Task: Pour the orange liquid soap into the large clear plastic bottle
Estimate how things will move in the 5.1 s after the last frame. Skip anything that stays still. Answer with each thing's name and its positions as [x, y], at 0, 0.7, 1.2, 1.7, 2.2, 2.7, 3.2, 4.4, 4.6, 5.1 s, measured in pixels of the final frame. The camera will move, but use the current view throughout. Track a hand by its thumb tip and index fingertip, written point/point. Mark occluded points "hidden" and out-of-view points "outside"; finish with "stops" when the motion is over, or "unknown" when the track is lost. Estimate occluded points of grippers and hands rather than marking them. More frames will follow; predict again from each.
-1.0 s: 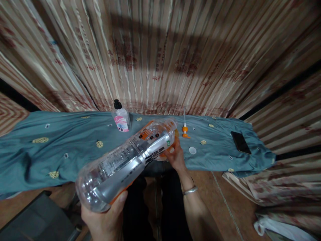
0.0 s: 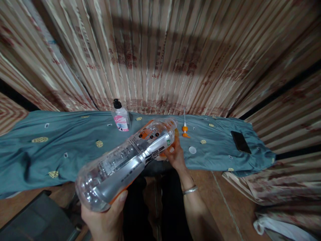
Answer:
left hand: [124, 183]/[99, 169] [124, 183]/[101, 179] [123, 183]/[101, 179] [123, 183]/[101, 180] [123, 181]/[102, 181] [124, 182]/[102, 182] [124, 181]/[99, 178] [124, 179]/[99, 175] [123, 179]/[97, 174] [123, 179]/[101, 178]

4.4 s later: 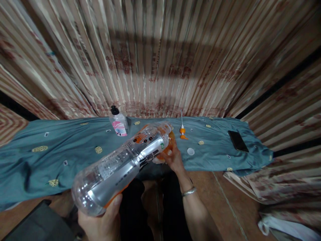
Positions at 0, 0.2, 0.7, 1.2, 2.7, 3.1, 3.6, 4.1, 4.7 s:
large clear plastic bottle with silver label: [123, 167] [123, 166] [123, 165] [124, 164] [123, 160] stops
left hand: [121, 183]/[97, 181] [121, 183]/[95, 180] [120, 184]/[99, 184] [121, 183]/[98, 180] [120, 176]/[99, 173] [119, 175]/[101, 180] [119, 176]/[97, 170] [121, 178]/[100, 174] [122, 177]/[99, 175]

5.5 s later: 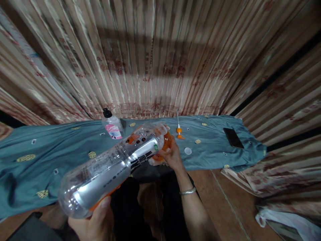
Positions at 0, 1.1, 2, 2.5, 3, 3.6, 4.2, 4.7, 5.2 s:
left hand: [111, 184]/[92, 181] [114, 189]/[91, 192] [113, 187]/[91, 190] [114, 187]/[80, 175] [113, 187]/[91, 189] [112, 187]/[84, 177] [112, 186]/[89, 180] [112, 186]/[92, 185] [111, 186]/[93, 186]

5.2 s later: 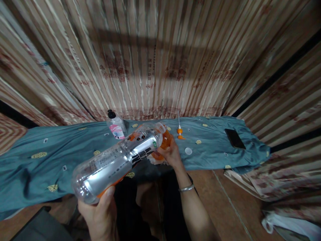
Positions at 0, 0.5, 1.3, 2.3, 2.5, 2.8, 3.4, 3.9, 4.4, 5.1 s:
left hand: [114, 179]/[98, 179] [116, 178]/[97, 177] [113, 178]/[96, 178] [115, 180]/[90, 177] [115, 181]/[88, 176] [116, 180]/[89, 175] [116, 182]/[89, 175] [115, 181]/[92, 175] [113, 182]/[89, 177] [114, 181]/[89, 175]

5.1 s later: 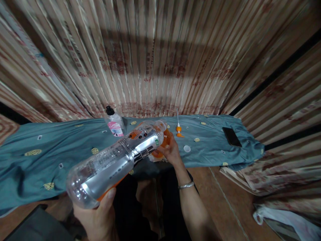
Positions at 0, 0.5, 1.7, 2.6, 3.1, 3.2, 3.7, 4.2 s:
left hand: [114, 179]/[87, 173] [113, 179]/[91, 175] [117, 179]/[92, 178] [116, 181]/[88, 176] [116, 180]/[88, 174] [116, 180]/[89, 175] [115, 180]/[89, 178] [115, 179]/[91, 179]

